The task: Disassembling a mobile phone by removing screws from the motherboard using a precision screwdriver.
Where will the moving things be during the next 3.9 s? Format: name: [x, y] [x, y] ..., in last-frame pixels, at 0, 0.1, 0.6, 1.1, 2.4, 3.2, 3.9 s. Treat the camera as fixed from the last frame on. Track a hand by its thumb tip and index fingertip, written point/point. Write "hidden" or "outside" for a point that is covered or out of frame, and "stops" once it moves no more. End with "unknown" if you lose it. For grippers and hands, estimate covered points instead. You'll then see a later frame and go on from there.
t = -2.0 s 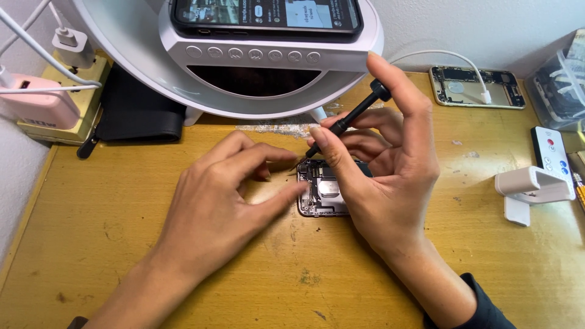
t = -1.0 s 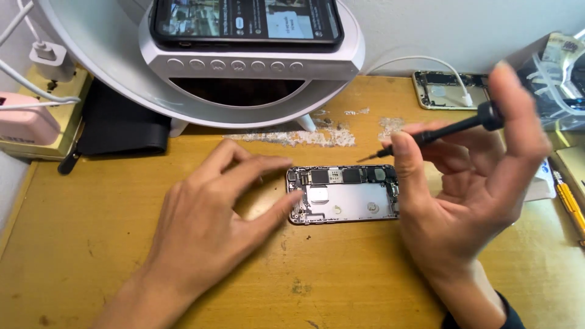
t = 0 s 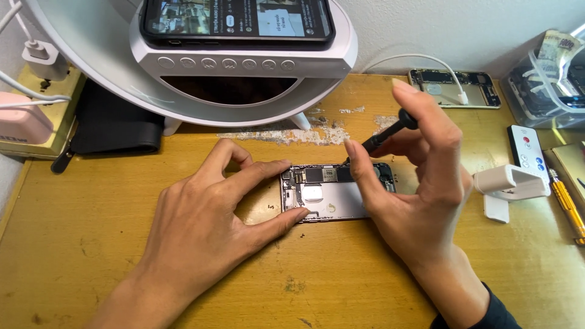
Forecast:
black precision screwdriver: [382, 136] [380, 136] [381, 139] [378, 141] [350, 162] [340, 169] [416, 134]
left hand: [302, 213]/[284, 163] [302, 213]/[284, 162] [302, 214]/[284, 163] [302, 213]/[285, 164] [305, 217]/[278, 146] [303, 219]/[283, 158] [301, 218]/[281, 156]
right hand: [350, 142]/[400, 95] [360, 145]/[398, 92] [352, 141]/[398, 99] [363, 151]/[395, 101] [327, 172]/[372, 157] [319, 173]/[356, 185] [394, 123]/[441, 86]

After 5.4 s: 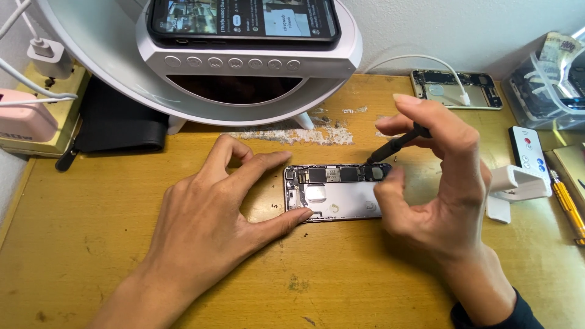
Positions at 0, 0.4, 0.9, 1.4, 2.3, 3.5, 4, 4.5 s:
black precision screwdriver: [399, 143] [401, 142] [402, 138] [413, 136] [347, 166] [425, 141] [424, 138] [410, 139]
left hand: [305, 217]/[284, 154] [307, 219]/[281, 152] [306, 218]/[280, 153] [305, 217]/[280, 154] [310, 218]/[290, 153] [311, 212]/[287, 155] [310, 218]/[294, 167] [310, 219]/[294, 167]
right hand: [398, 170]/[411, 103] [389, 157]/[415, 102] [390, 153]/[420, 90] [385, 136]/[445, 83] [330, 174]/[352, 182] [400, 130]/[446, 91] [399, 127]/[449, 91] [373, 137]/[426, 91]

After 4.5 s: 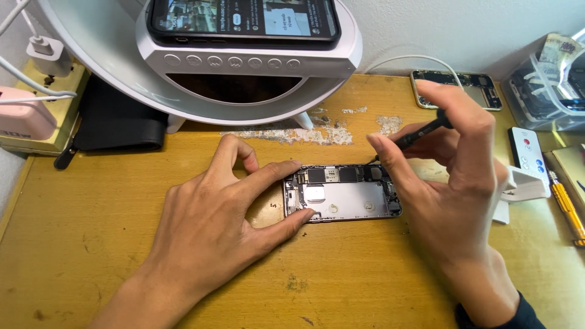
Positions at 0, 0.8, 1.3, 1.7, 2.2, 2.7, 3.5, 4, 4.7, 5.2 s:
black precision screwdriver: [409, 139] [410, 136] [407, 137] [409, 133] [410, 134] [389, 147] [360, 162] [419, 137] [427, 143] [419, 154]
left hand: [309, 218]/[293, 167] [309, 217]/[293, 166] [310, 218]/[294, 166] [308, 217]/[294, 167] [308, 216]/[294, 167] [316, 219]/[282, 144] [319, 226]/[304, 157] [314, 217]/[299, 149] [310, 223]/[306, 164] [311, 225]/[306, 162]
right hand: [372, 137]/[426, 91] [408, 160]/[422, 96] [377, 140]/[410, 92] [394, 141]/[415, 87] [389, 134]/[422, 81] [368, 146]/[417, 132] [343, 165]/[375, 177] [398, 124]/[453, 107] [410, 124]/[444, 90] [380, 141]/[419, 122]

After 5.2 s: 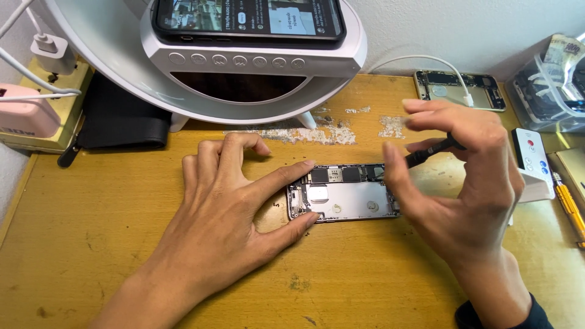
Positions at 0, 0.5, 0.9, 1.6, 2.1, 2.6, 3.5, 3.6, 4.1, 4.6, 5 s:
black precision screwdriver: [424, 154] [420, 156] [422, 155] [430, 146] [434, 144] [413, 146] [365, 164] [364, 164] [361, 165] [435, 148] [438, 151]
left hand: [314, 225]/[310, 162] [313, 223]/[308, 163] [313, 224]/[308, 163] [313, 221]/[309, 162] [312, 222]/[310, 163] [313, 221]/[304, 144] [319, 208]/[307, 144] [321, 211]/[307, 145] [320, 209]/[307, 150] [317, 204]/[305, 146] [311, 205]/[304, 141]
right hand: [385, 141]/[424, 122] [421, 169]/[423, 113] [398, 143]/[431, 107] [401, 137]/[440, 92] [413, 130]/[454, 94] [388, 140]/[448, 127] [342, 162]/[385, 181] [342, 162]/[383, 179] [338, 164]/[381, 183] [413, 127]/[477, 117] [410, 131]/[464, 110]

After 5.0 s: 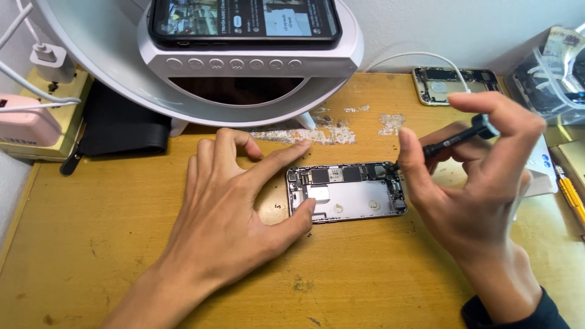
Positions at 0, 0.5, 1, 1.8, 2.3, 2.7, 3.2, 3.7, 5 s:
black precision screwdriver: [438, 147] [436, 145] [409, 158] [419, 146] [420, 139] [423, 136] [372, 160] [370, 164] [454, 120]
left hand: [312, 206]/[303, 141] [315, 212]/[310, 159] [313, 217]/[310, 165] [312, 213]/[309, 166] [312, 214]/[309, 166] [319, 216]/[305, 152] [331, 216]/[303, 133] [340, 219]/[312, 152] [284, 131]/[304, 132]
right hand: [409, 129]/[462, 106] [403, 128]/[448, 104] [382, 162]/[409, 138] [398, 149]/[415, 108] [393, 150]/[422, 82] [392, 138]/[443, 102] [350, 165]/[390, 177] [352, 168]/[388, 178] [440, 101]/[500, 81]

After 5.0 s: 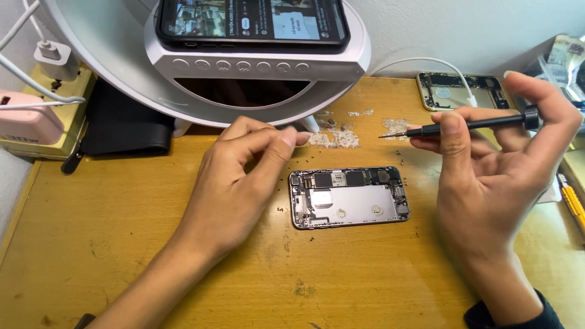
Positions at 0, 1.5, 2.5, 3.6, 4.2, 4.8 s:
black precision screwdriver: [462, 126] [410, 190] [411, 191] [414, 194] [416, 192] [477, 172]
left hand: [290, 134]/[309, 135] [358, 223]/[338, 226] [355, 223]/[342, 229] [349, 222]/[333, 235] [354, 224]/[339, 222] [352, 226]/[331, 230]
right hand: [448, 107]/[510, 88] [411, 175]/[440, 132] [413, 174]/[447, 133] [407, 179]/[452, 141] [408, 179]/[456, 141] [458, 154]/[513, 121]

